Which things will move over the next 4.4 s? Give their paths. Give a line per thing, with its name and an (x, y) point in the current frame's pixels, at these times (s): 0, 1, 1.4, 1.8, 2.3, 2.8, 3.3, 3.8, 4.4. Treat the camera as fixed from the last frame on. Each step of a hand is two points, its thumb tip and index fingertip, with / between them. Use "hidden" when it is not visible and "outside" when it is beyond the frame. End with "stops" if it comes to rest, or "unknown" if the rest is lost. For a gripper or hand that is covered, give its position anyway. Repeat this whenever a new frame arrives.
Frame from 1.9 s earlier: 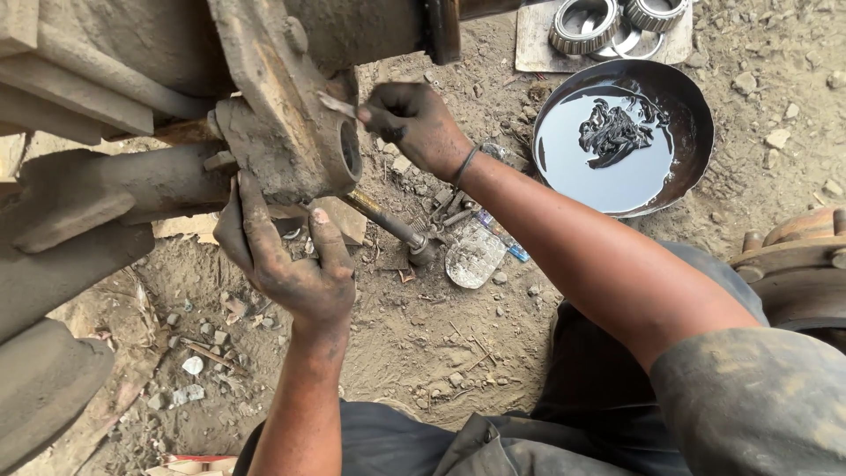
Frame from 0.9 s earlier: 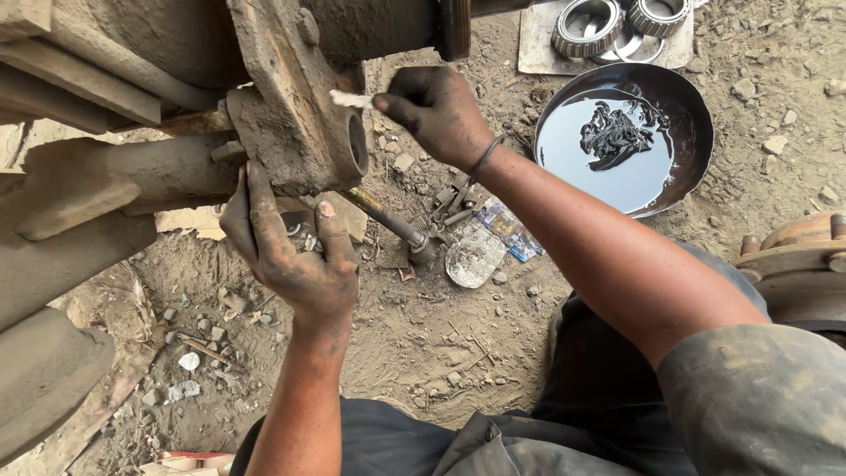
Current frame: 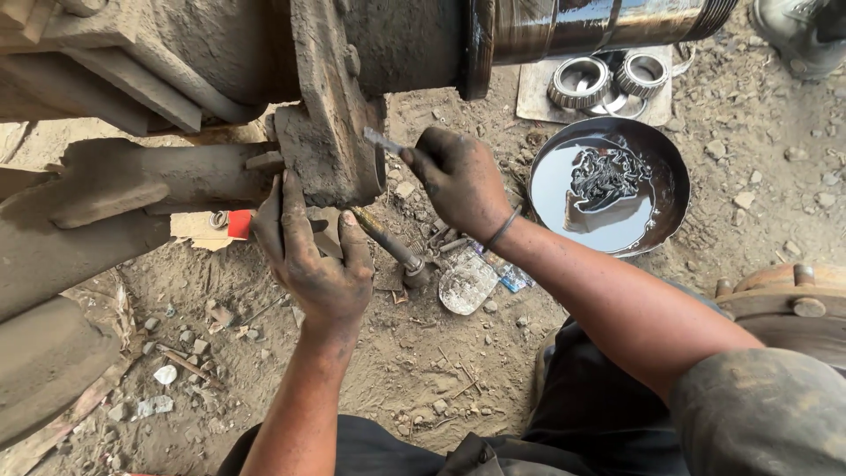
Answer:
small flat metal scraper blade: (385, 143) (385, 140) (387, 145) (377, 146) (392, 144) (382, 191) (402, 154) (390, 151) (393, 162)
right hand: (404, 150)/(421, 170) (400, 152)/(417, 172) (406, 157)/(421, 175) (399, 159)/(419, 174) (410, 153)/(429, 175) (404, 184)/(421, 194) (419, 160)/(438, 176) (410, 165)/(432, 180) (413, 163)/(434, 176)

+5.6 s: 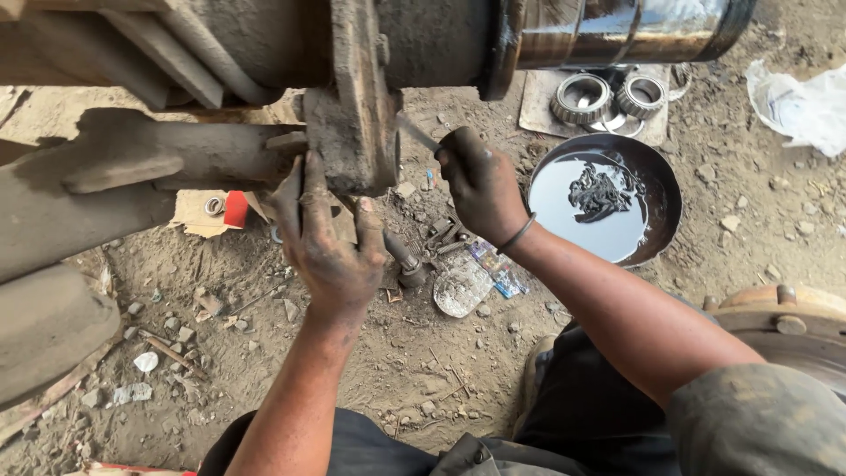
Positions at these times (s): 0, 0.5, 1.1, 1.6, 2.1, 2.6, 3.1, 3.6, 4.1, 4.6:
small flat metal scraper blade: (419, 135) (403, 129) (406, 122) (392, 105) (387, 127) (393, 96) (378, 73) (390, 97) (381, 138) (382, 100)
left hand: (358, 200)/(314, 156) (355, 206)/(314, 156) (353, 205)/(310, 155) (359, 202)/(310, 156) (363, 202)/(311, 157) (370, 203)/(312, 156) (374, 204)/(308, 157) (373, 208)/(309, 157) (368, 207)/(313, 157) (375, 202)/(315, 156)
right hand: (440, 156)/(441, 164) (422, 154)/(423, 156) (427, 165)/(413, 125) (418, 156)/(397, 117) (415, 156)/(394, 115) (416, 145)/(397, 105) (416, 141)/(397, 96) (414, 149)/(393, 101) (423, 181)/(397, 143) (418, 148)/(396, 117)

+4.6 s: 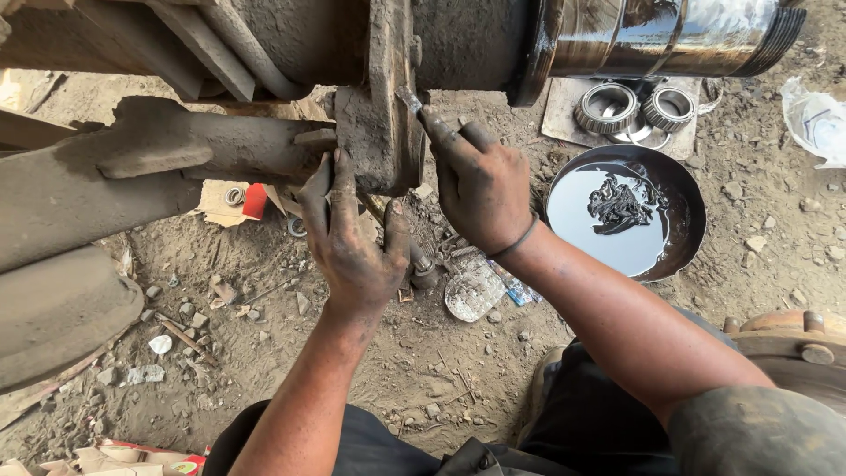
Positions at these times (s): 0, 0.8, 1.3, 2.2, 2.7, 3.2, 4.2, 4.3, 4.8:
small flat metal scraper blade: (411, 102) (415, 106) (423, 104) (420, 104) (414, 26) (412, 12) (405, 33) (409, 30) outside
left hand: (398, 203)/(342, 155) (386, 206)/(342, 150) (397, 203)/(348, 147) (399, 202)/(348, 147) (399, 193)/(352, 147) (397, 189)/(356, 143) (392, 186)/(351, 137) stops
right hand: (444, 152)/(424, 119) (451, 155)/(427, 116) (454, 140)/(425, 102) (438, 131)/(428, 110) (430, 77)/(423, 59) (434, 62)/(421, 53) (430, 71)/(419, 54) (437, 61)/(420, 30) outside

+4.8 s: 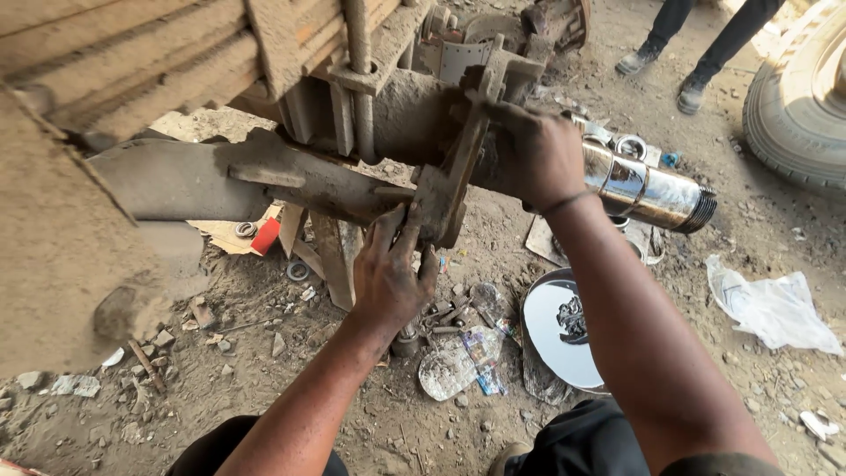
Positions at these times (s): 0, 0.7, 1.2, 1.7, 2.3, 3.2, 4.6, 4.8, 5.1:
small flat metal scraper blade: (477, 99) (459, 172) (451, 185) (462, 186) (447, 200) (448, 205) (443, 211) (438, 197) (439, 188)
left hand: (432, 249)/(416, 204) (434, 251)/(414, 203) (428, 240)/(408, 204) (429, 244)/(407, 206) (428, 244)/(407, 208) (424, 247)/(406, 207) (430, 257)/(394, 211) stops
right hand: (492, 119)/(470, 108) (485, 178)/(465, 167) (479, 201)/(466, 183) (482, 210)/(462, 193) (482, 203)/(454, 189) (481, 213)/(454, 193) (458, 229)/(444, 213) (455, 219)/(441, 206) (459, 220)/(445, 203)

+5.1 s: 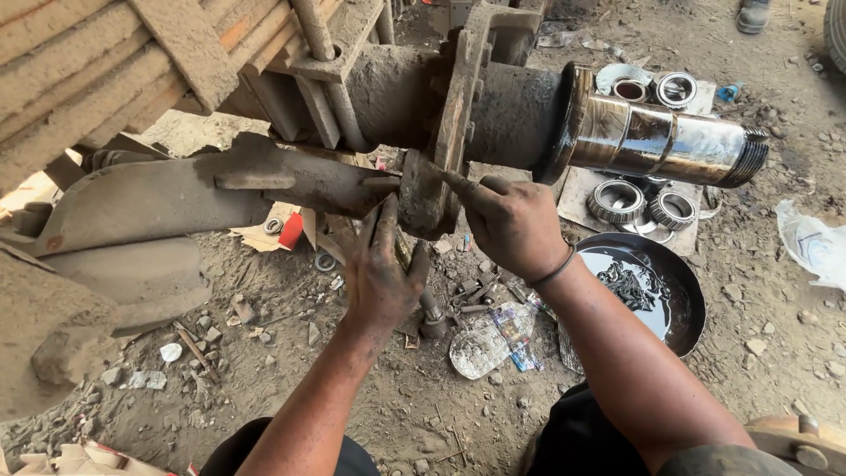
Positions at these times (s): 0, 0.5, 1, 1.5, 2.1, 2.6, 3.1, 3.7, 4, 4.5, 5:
small flat metal scraper blade: (432, 169) (429, 199) (425, 199) (436, 184) (438, 192) (431, 200) (429, 202) (427, 202) (435, 185) (436, 190) (431, 196)
right hand: (458, 201)/(440, 185) (461, 211)/(441, 206) (447, 213)/(429, 202) (456, 207)/(439, 195) (445, 211)/(428, 188) (452, 206)/(431, 197) (452, 211)/(430, 198) (452, 217)/(431, 204) (454, 205)/(437, 196) (454, 211)/(438, 201) (450, 212)/(433, 197)

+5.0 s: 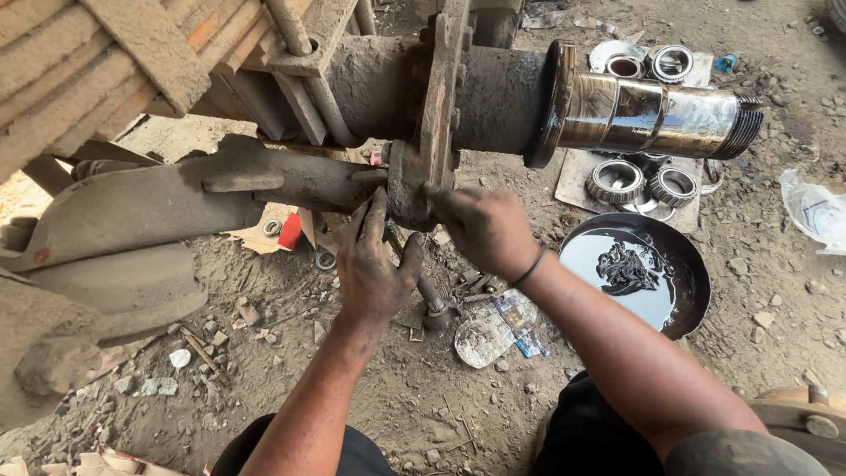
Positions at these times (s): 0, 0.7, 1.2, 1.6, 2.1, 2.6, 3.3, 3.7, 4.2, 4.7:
small flat metal scraper blade: (422, 186) (411, 196) (413, 170) (410, 163) (397, 211) (426, 194) (418, 203) (415, 197) (425, 184) (452, 187)
right hand: (442, 201)/(423, 187) (433, 207)/(405, 187) (439, 197)/(413, 185) (436, 194)/(410, 178) (430, 208)/(399, 203) (454, 221)/(447, 207) (434, 223)/(440, 233) (427, 220)/(434, 228) (445, 200)/(439, 184) (448, 212)/(437, 187)

